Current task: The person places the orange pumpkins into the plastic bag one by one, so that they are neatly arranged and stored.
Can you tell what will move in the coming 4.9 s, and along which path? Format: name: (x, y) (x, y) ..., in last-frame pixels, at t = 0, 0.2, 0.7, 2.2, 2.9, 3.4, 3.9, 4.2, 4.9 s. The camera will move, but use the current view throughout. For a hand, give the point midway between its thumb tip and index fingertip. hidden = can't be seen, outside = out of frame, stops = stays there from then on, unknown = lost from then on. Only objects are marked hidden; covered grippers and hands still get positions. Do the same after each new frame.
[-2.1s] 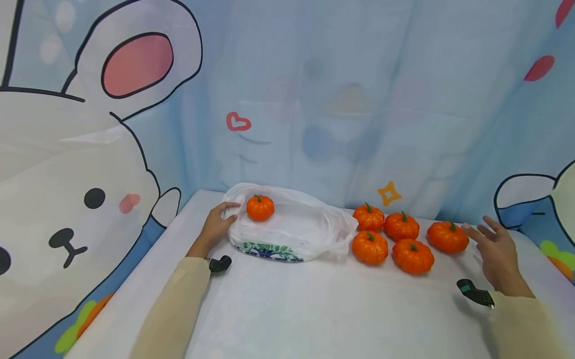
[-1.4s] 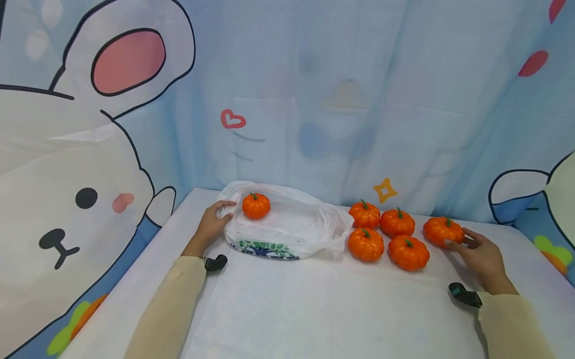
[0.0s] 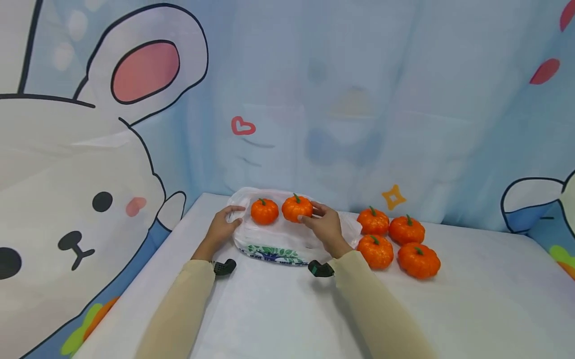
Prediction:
small orange pumpkin: (419, 260) (419, 260) (419, 260) (419, 260) (422, 259) (420, 220) (321, 215) stops
right hand: (321, 208) (316, 211) (314, 214) (445, 246) (441, 255) (438, 221) (340, 214) (342, 218) (346, 205)

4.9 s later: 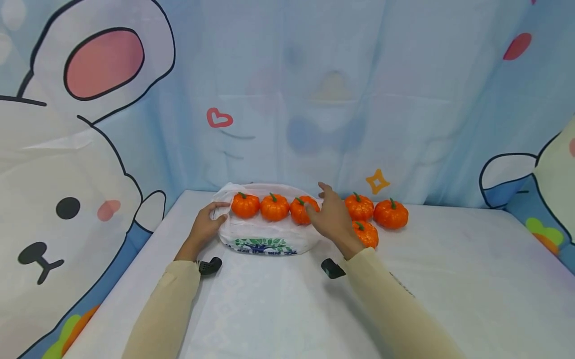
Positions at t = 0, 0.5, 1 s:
right hand: (330, 194) (383, 224) unknown

